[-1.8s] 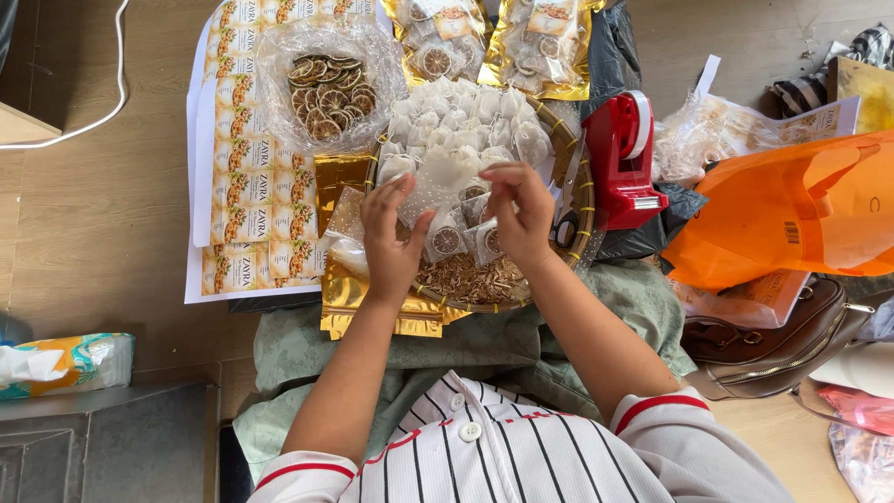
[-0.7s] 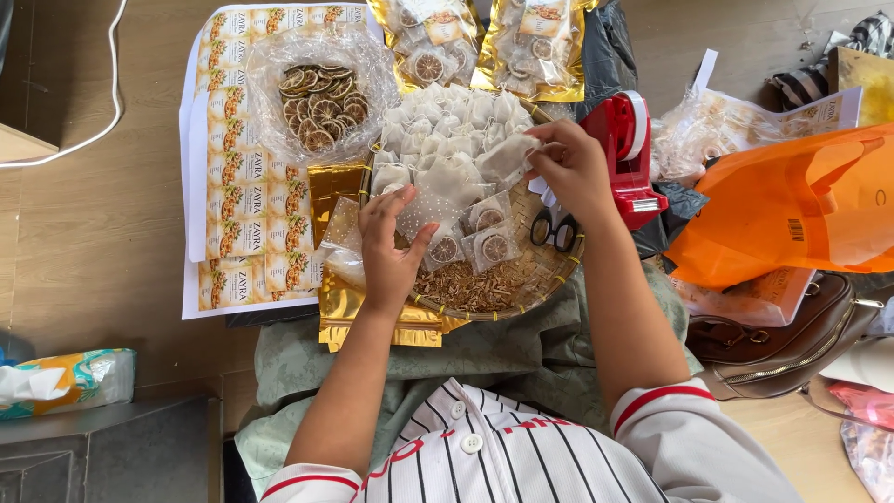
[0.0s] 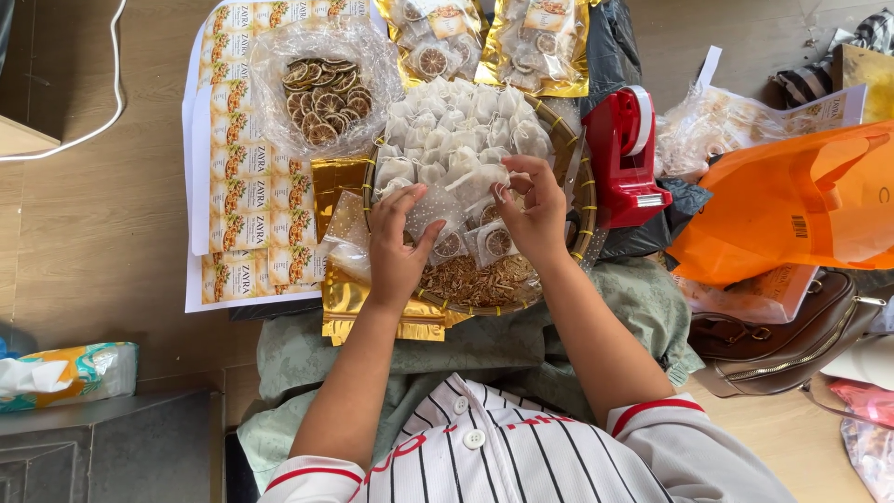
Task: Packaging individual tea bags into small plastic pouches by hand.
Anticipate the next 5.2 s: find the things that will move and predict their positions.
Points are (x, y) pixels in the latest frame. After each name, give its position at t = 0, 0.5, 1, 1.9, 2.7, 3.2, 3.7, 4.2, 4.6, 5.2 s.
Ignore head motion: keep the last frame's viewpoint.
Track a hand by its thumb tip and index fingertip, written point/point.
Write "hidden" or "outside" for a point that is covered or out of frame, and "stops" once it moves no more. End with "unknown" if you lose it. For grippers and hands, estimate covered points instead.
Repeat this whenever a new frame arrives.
small clear dotted plastic pouch: (437, 210) (446, 211) (445, 211) (454, 223) (458, 212) (463, 211) (465, 215) (464, 226) (466, 224) (471, 228)
white tea bag: (478, 183) (472, 191) (469, 194) (467, 213) (458, 217) (463, 212) (465, 218) (464, 230) (464, 229) (471, 233)
left hand: (447, 220)/(426, 189) (449, 226)/(431, 198) (446, 224)/(424, 195) (451, 237)/(439, 215) (457, 221)/(447, 186) (452, 221)/(460, 192) (448, 228)/(412, 180) (428, 222)/(430, 201) (431, 221)/(434, 203) (453, 235)/(440, 217)
right hand: (502, 187)/(506, 164) (495, 183)/(504, 177) (497, 194)/(498, 166) (488, 201)/(481, 184) (481, 219)/(473, 186) (486, 247)/(477, 193) (487, 213)/(483, 197) (489, 223)/(468, 215) (493, 231)/(458, 219) (498, 218)/(458, 227)

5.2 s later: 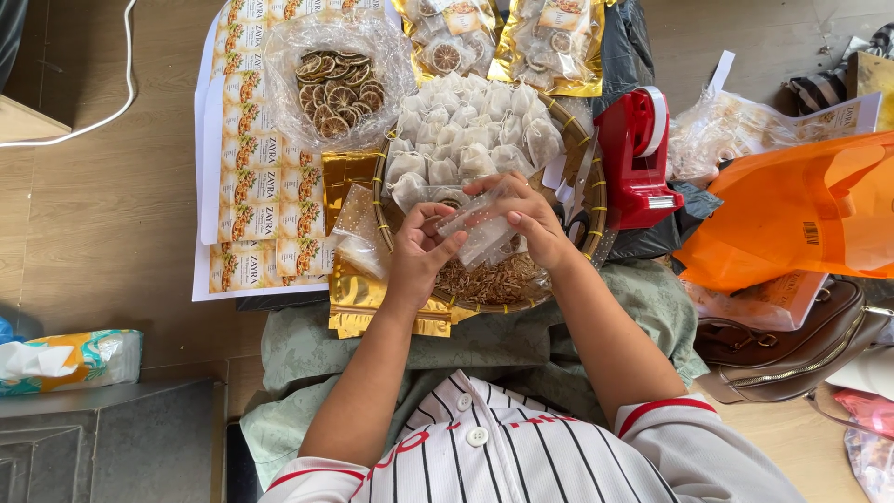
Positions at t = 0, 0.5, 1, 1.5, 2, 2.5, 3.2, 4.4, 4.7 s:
small clear dotted plastic pouch: (481, 226) (473, 220) (477, 234) (476, 236) (475, 236) (474, 236) (473, 244) (478, 250) (481, 251)
white tea bag: (481, 232) (470, 223) (475, 238) (473, 239) (472, 239) (471, 239) (471, 248) (480, 262) (481, 264)
left hand: (461, 233)/(449, 215) (470, 243)/(439, 220) (486, 254)/(468, 205) (486, 251)/(470, 213) (485, 249)/(470, 216) (484, 250)/(459, 217) (487, 256)/(470, 239) (469, 245)/(466, 243) (472, 250)/(465, 248)
right hand: (508, 217)/(468, 225) (485, 218)/(482, 205) (484, 224)/(476, 224) (485, 229)/(485, 220) (479, 231)/(481, 216) (477, 232)/(479, 216) (480, 238)/(483, 239) (477, 247)/(482, 239) (476, 250)/(484, 237)

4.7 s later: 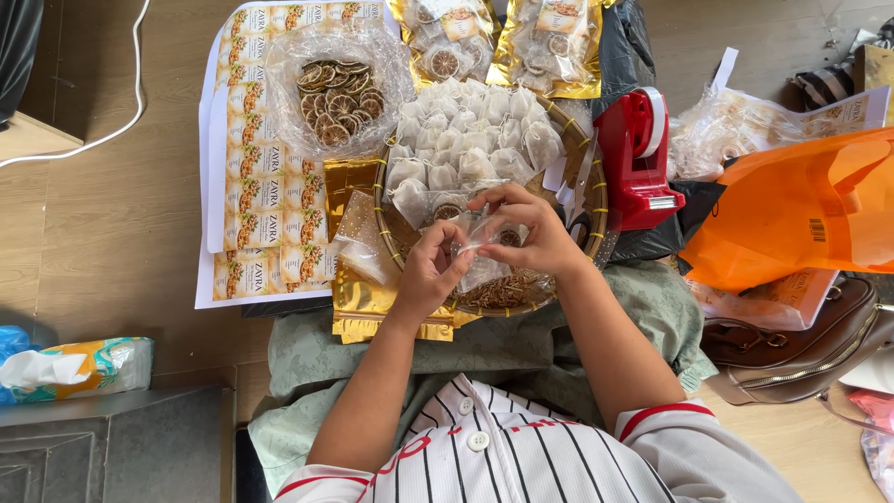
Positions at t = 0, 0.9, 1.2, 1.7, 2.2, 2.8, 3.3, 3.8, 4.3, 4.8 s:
small clear dotted plastic pouch: (479, 254) (476, 253) (475, 245) (471, 240) (469, 232) (451, 216) (414, 202) (391, 201) (393, 198) (412, 198)
white tea bag: (479, 267) (479, 264) (475, 252) (470, 245) (468, 238) (451, 218) (414, 206) (391, 203) (393, 199) (413, 201)
left hand: (470, 253)/(464, 252) (469, 257)/(461, 256) (469, 247)/(451, 222) (464, 243)/(450, 217) (498, 263)/(450, 208) (479, 232)/(441, 193) (432, 218)/(402, 192) (415, 222)/(378, 194) (415, 217)/(376, 194) (430, 219)/(390, 188)
right hand: (474, 253)/(481, 240) (478, 246)/(484, 242) (482, 238)/(489, 237) (483, 233)/(485, 226) (488, 223)/(492, 218) (474, 219)/(475, 213) (438, 207)/(430, 199) (370, 59)/(375, 68) (370, 71)/(372, 70) (412, 97)/(403, 75)

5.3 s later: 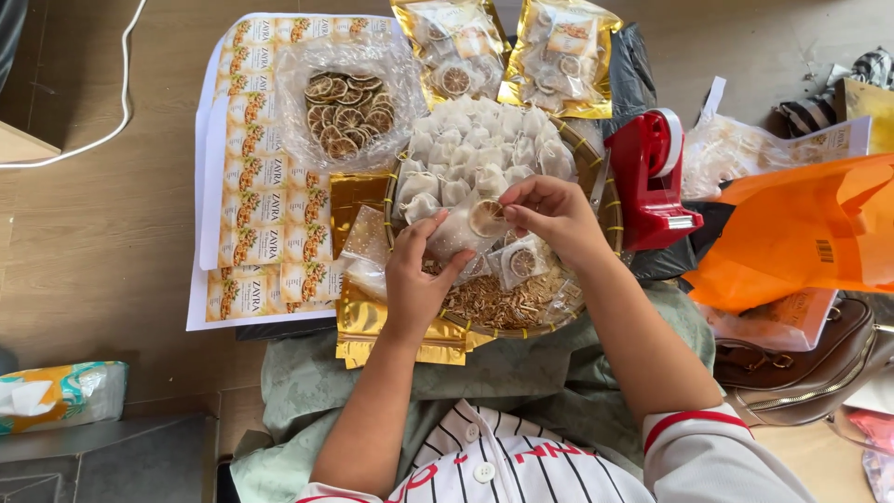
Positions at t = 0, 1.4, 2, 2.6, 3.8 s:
small clear dotted plastic pouch: (460, 235) (479, 250) stops
white tea bag: (457, 238) (478, 256) stops
dried lime slice: (487, 218) (480, 256) stops
left hand: (478, 254)/(445, 214) (465, 272)/(465, 213) (466, 271)/(468, 217) (477, 279)/(468, 211) (478, 278)/(474, 216)
right hand: (506, 212)/(505, 201) (491, 244)/(490, 238) (496, 250)/(496, 243) (496, 245)/(497, 243) (502, 247)/(500, 248)

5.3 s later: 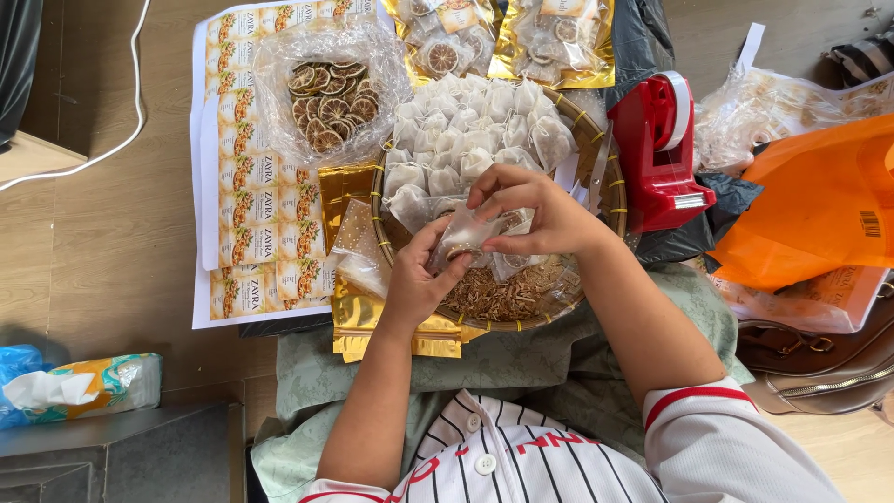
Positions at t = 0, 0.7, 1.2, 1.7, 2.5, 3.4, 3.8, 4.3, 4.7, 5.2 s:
small clear dotted plastic pouch: (465, 238) (469, 238) (463, 235) (470, 192) (474, 220) (474, 233) (475, 234) (475, 236) (473, 238) (481, 242)
white tea bag: (461, 245) (463, 244) (458, 238) (470, 185) (475, 231) (477, 244) stops
dried lime slice: (460, 254) (462, 254) (462, 250) (468, 212) hidden hidden hidden hidden hidden hidden
left hand: (470, 260)/(456, 218) (465, 253)/(462, 225) (462, 247)/(461, 224) (519, 256)/(452, 194) (487, 257)/(480, 218) (476, 244)/(483, 223) (468, 236)/(479, 228) (463, 236)/(479, 229) (457, 237)/(474, 233) (459, 235)/(476, 211)
right hand: (478, 250)/(472, 225) (475, 247)/(474, 233) (475, 238)/(476, 227) (489, 200)/(490, 189) (475, 239)/(470, 217) (478, 230)/(479, 226) (482, 226)/(486, 220) (486, 225)/(506, 205) (486, 232)/(490, 212) (492, 224)/(493, 214)

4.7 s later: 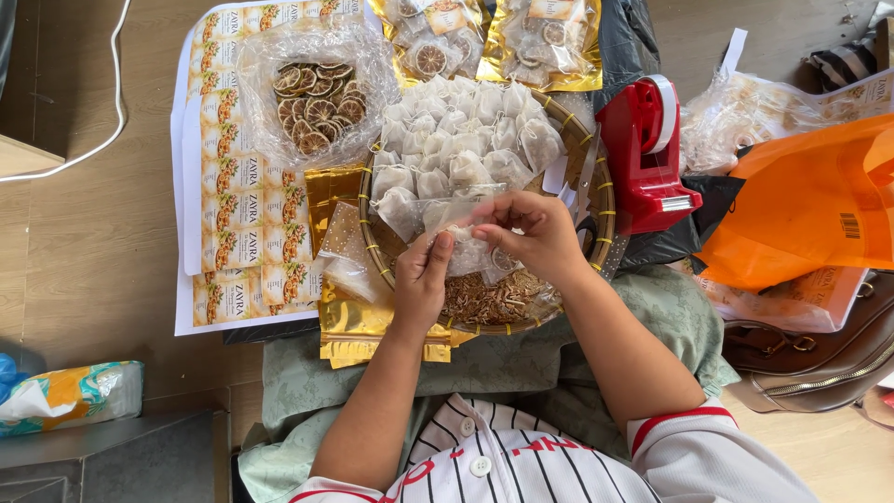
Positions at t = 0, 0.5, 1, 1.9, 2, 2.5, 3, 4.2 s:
left hand: (445, 239)/(462, 236) (447, 238)/(464, 214) (437, 239)/(455, 228) (423, 234)/(425, 248) (429, 229)/(427, 246) (425, 227)/(423, 243) (429, 237)/(427, 256) (464, 244)/(474, 218)
right hand: (474, 235)/(478, 215) (480, 227)/(481, 216) (490, 228)/(480, 229) (493, 230)/(471, 249) (493, 233)/(468, 251) (469, 250)/(473, 240) (481, 241)/(477, 230) (499, 241)/(497, 237)

